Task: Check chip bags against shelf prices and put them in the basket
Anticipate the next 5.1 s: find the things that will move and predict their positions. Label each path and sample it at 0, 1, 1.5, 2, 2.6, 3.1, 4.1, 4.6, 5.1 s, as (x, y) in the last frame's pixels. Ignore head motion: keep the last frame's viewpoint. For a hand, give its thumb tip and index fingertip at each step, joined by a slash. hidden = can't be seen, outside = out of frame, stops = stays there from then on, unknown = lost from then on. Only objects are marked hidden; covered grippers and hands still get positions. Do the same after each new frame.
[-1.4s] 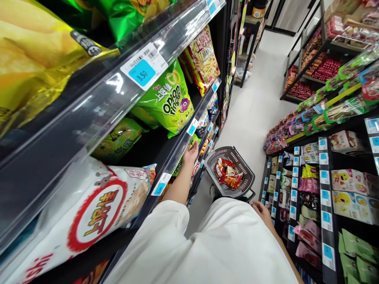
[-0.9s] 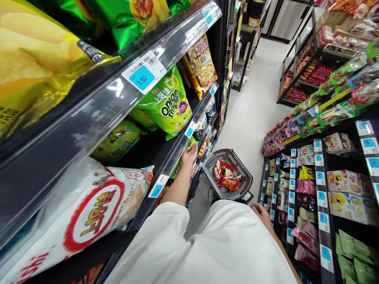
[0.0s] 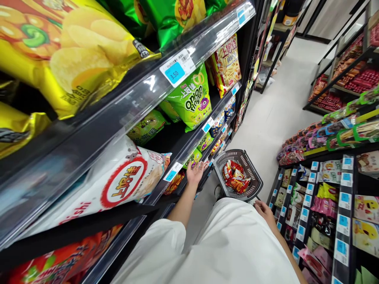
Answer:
gray plastic shopping basket: (237, 175) (237, 175) (237, 175) (237, 175) (237, 175) (237, 175) (233, 170) (254, 199) (254, 199)
left hand: (191, 161)/(196, 160) (194, 157)/(194, 154) (193, 156)/(193, 151) unknown
right hand: (255, 204)/(254, 203) (254, 204)/(252, 203) (253, 204)/(252, 203) (253, 204)/(252, 203) (253, 204)/(252, 203) (247, 212)/(247, 212) (238, 203)/(239, 204) (240, 212)/(240, 211) unknown

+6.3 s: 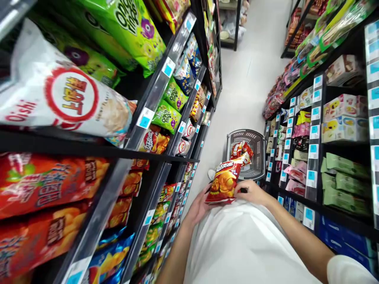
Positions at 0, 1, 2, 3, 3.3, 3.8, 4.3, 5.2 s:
red and cream Orion chip bag: (225, 181) (222, 175) (225, 178) (235, 176) (240, 174) (238, 174) stops
left hand: (205, 187)/(213, 183) (218, 187)/(217, 177) (216, 182)/(215, 172) (236, 181)/(226, 169) (245, 189)/(232, 166) (243, 187)/(231, 169) (245, 187)/(233, 170) (242, 181)/(230, 168)
right hand: (233, 194)/(234, 197) (242, 192)/(246, 182) (251, 201)/(241, 182) (243, 181)/(242, 164) (247, 179)/(246, 163) (247, 178)/(245, 162) (245, 176)/(246, 160) (244, 179)/(245, 163)

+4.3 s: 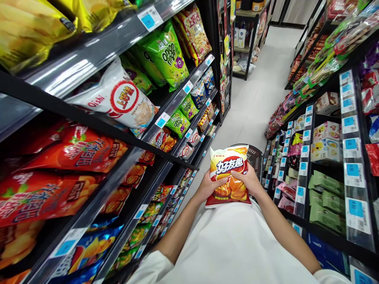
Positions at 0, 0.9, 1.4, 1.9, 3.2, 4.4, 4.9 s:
right hand: (231, 172)/(235, 162) (229, 174)/(233, 163) (230, 175)/(235, 164) (230, 176)/(235, 165) (231, 175)/(236, 165) (230, 176)/(234, 166) (228, 183)/(231, 169)

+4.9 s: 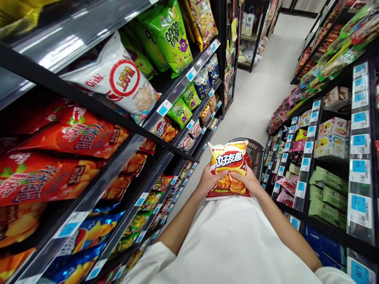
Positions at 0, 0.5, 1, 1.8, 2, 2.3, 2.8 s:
red and cream Orion chip bag: (229, 170) (226, 171) (225, 169) (200, 171) (190, 174) (158, 181) (124, 195)
left hand: (230, 174)/(222, 163) (227, 174)/(220, 164) (226, 173)/(220, 162) (196, 173)/(196, 167) (185, 176)/(187, 171) (152, 182)/(154, 183) (109, 198)/(107, 201)
right hand: (231, 174)/(234, 161) (228, 175)/(231, 165) (227, 173)/(230, 164) (200, 179)/(203, 166) (193, 180)/(195, 165) (201, 166)/(206, 158) (192, 169)/(199, 165)

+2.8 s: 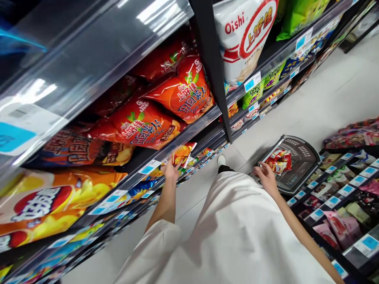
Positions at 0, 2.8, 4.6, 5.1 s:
left hand: (172, 154)/(169, 155) (178, 147)/(185, 143) unknown
right hand: (256, 167)/(258, 163) (249, 163)/(252, 161) (269, 165)/(272, 167) (273, 172)/(274, 172)

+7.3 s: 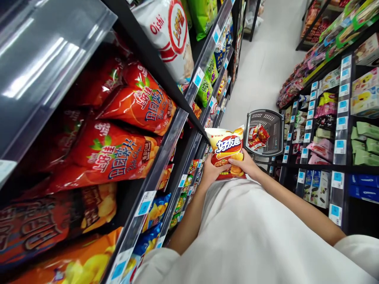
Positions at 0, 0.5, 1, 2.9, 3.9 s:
red and cream Orion chip bag: (227, 152) (222, 159) (223, 158) (179, 156) (178, 154)
left hand: (232, 165)/(220, 153) (222, 160)/(218, 154) (223, 157)/(219, 152) (172, 157)/(168, 158) (179, 159)/(169, 158)
right hand: (229, 159)/(233, 150) (226, 167)/(229, 153) (225, 160)/(230, 151) (248, 165)/(248, 161) (250, 163)/(250, 159)

